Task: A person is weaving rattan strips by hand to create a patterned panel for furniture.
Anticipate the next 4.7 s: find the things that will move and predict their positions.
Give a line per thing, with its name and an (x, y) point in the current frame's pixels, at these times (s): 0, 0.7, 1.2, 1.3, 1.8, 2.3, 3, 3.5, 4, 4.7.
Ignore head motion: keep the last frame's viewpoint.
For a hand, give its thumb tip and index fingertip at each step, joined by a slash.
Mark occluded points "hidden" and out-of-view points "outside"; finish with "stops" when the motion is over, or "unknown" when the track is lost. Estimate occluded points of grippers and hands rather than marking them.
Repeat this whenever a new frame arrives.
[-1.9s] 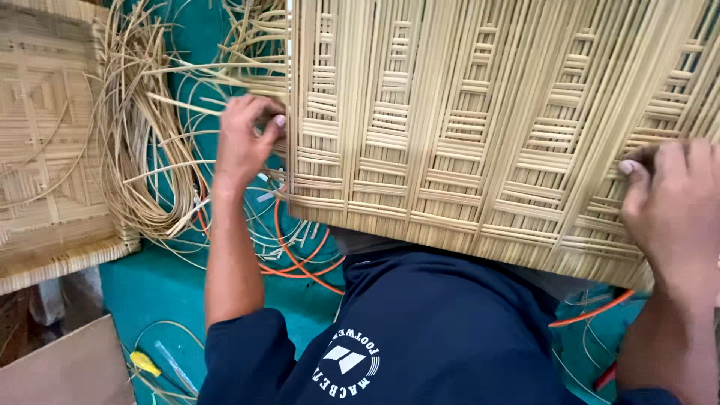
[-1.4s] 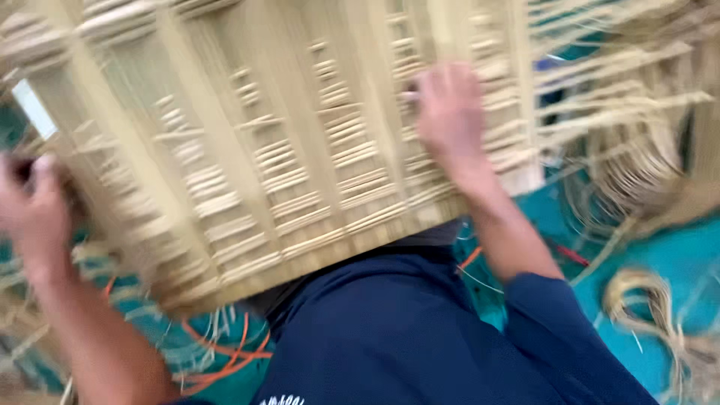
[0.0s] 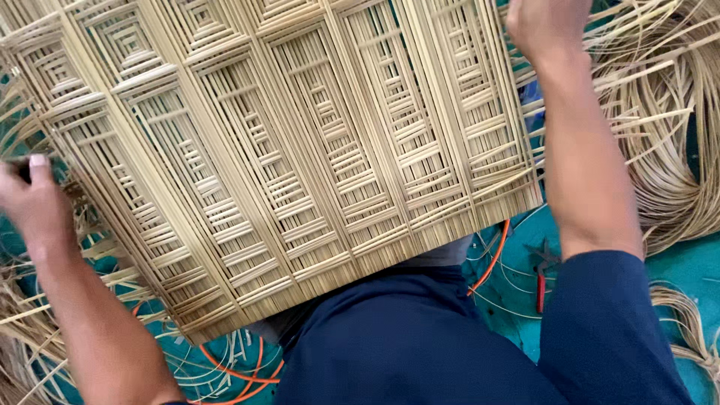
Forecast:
woven rattan panel: (287, 129) (303, 126) (299, 125) (299, 122) (295, 125) (299, 132) (285, 142) (289, 142) (298, 135) (290, 139)
left hand: (35, 155)/(38, 161) (35, 139)/(38, 146) (41, 140)/(45, 148) (44, 140)/(48, 149) (42, 147)/(45, 145) (68, 180)/(33, 163) (116, 248)/(106, 238) (114, 241)/(115, 233) (81, 199)/(73, 205) (63, 181)/(67, 184)

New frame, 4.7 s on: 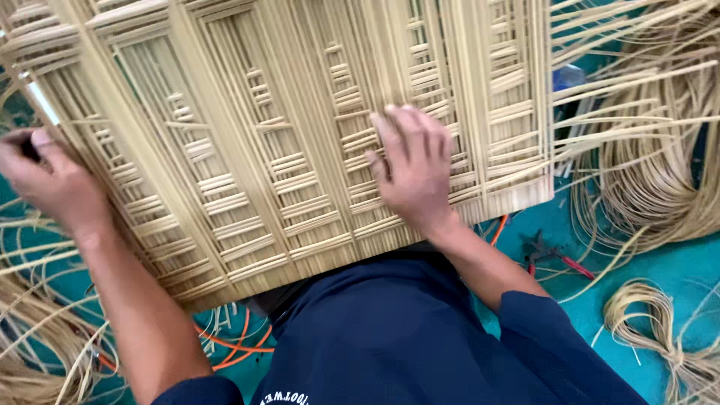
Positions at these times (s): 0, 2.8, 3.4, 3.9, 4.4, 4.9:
woven rattan panel: (304, 113) (308, 102) stops
left hand: (36, 137)/(40, 141) (26, 104)/(1, 93) (225, 175)/(200, 144) (227, 172)/(204, 141) (225, 173)/(207, 144) (221, 173)/(206, 144)
right hand: (369, 150)/(377, 115) (485, 16)/outside (415, 114)/(417, 84) (416, 110)/(415, 72) (418, 104)/(413, 74) (362, 104)/(360, 98)

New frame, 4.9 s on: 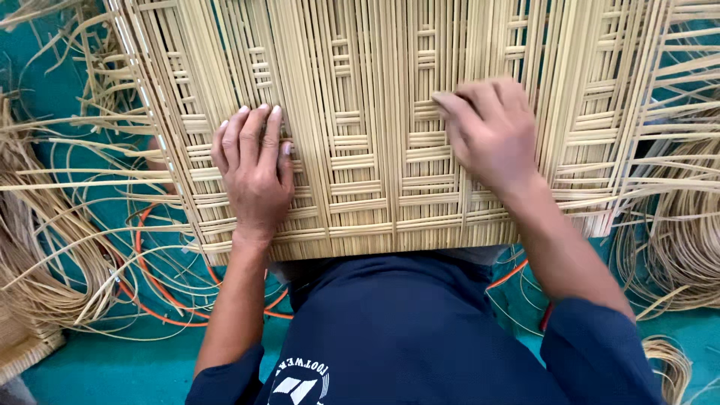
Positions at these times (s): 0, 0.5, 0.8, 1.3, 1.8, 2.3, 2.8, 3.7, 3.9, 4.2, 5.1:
woven rattan panel: (388, 88) (382, 91) (382, 90) (385, 86) (383, 83) (376, 90) (371, 89) (375, 93) (372, 94) (375, 97) (375, 87)
left hand: (285, 142)/(277, 111) (271, 152)/(275, 127) (272, 149)/(270, 122) (273, 142)/(269, 119) (275, 146)/(271, 128) (226, 155)/(201, 128) (220, 161)/(210, 142) (223, 167)/(208, 142) (222, 154)/(191, 125) (184, 159)/(171, 136) (141, 115)/(142, 115)
right hand: (442, 102)/(442, 95) (422, 81)/(439, 81) (404, 80)/(413, 73) (338, 100)/(358, 88) (336, 97)/(357, 87) (270, 107)/(261, 90) (252, 103)/(270, 96) (251, 94)/(266, 95) (253, 100)/(272, 95) (259, 105)/(273, 96) (592, 101)/(609, 79)

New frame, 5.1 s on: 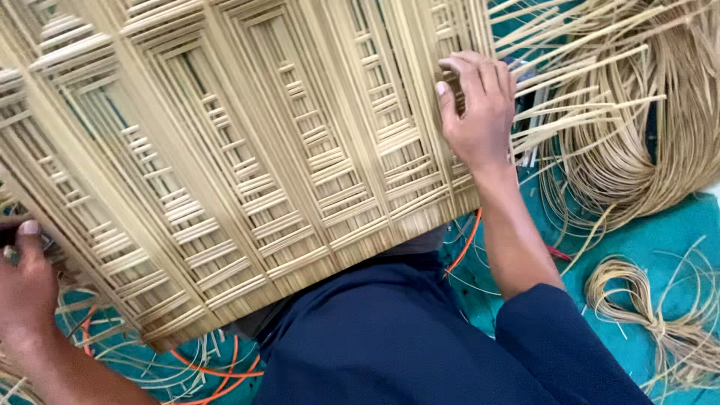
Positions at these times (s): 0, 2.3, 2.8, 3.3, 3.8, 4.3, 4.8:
woven rattan panel: (253, 129) (272, 110) (282, 114) (275, 114) (261, 114) stops
left hand: (29, 228)/(31, 227) outside outside outside (149, 210)/(123, 185) (161, 159)/(140, 128) (132, 131)/(122, 114)
right hand: (440, 86)/(442, 65) outside unknown

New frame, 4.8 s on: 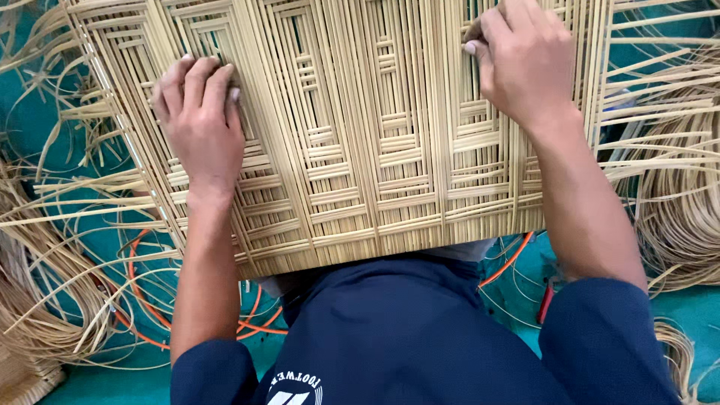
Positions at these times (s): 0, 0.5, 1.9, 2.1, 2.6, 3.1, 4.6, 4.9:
left hand: (233, 85)/(230, 67) (236, 85)/(228, 64) (251, 81)/(229, 49) (249, 81)/(228, 49) (231, 101)/(194, 65) (191, 86)/(143, 54) (249, 69)/(219, 26) (254, 89)/(228, 46)
right hand: (476, 40)/(481, 39) (471, 37)/(480, 35) (539, 35)/outside (538, 36)/outside (535, 32)/outside (314, 80)/(299, 47) (479, 31)/outside (467, 42)/(471, 3)

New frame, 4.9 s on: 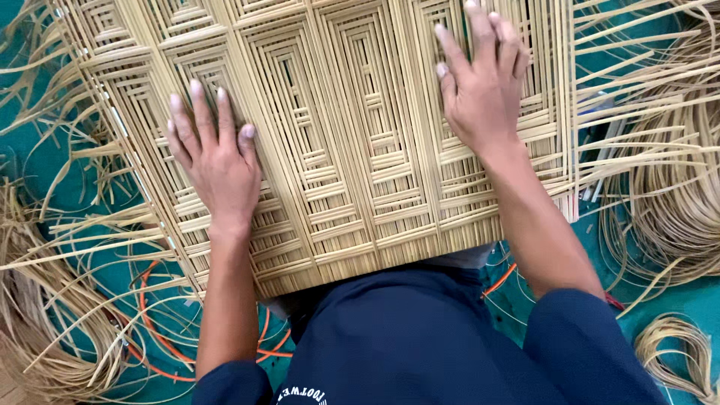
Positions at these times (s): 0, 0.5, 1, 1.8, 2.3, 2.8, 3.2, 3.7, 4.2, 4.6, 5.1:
left hand: (249, 123)/(223, 87) (251, 144)/(226, 118) (249, 124)/(222, 94) (249, 118)/(222, 90) (248, 116)/(221, 88) (247, 115)/(215, 82) (223, 123)/(182, 99) (182, 134)/(155, 112) (184, 154)/(158, 130) (254, 136)/(227, 107) (222, 149)/(185, 119)
right hand: (441, 64)/(440, 31) (442, 88)/(445, 61) (446, 71)/(450, 27) (524, 53)/(542, 15) (543, 39)/(575, 6) (536, 46)/(518, 25) (538, 50)/(520, 14) (414, 92)/(398, 62) (422, 110)/(431, 64) (425, 109)/(433, 67) (514, 74)/(546, 26)

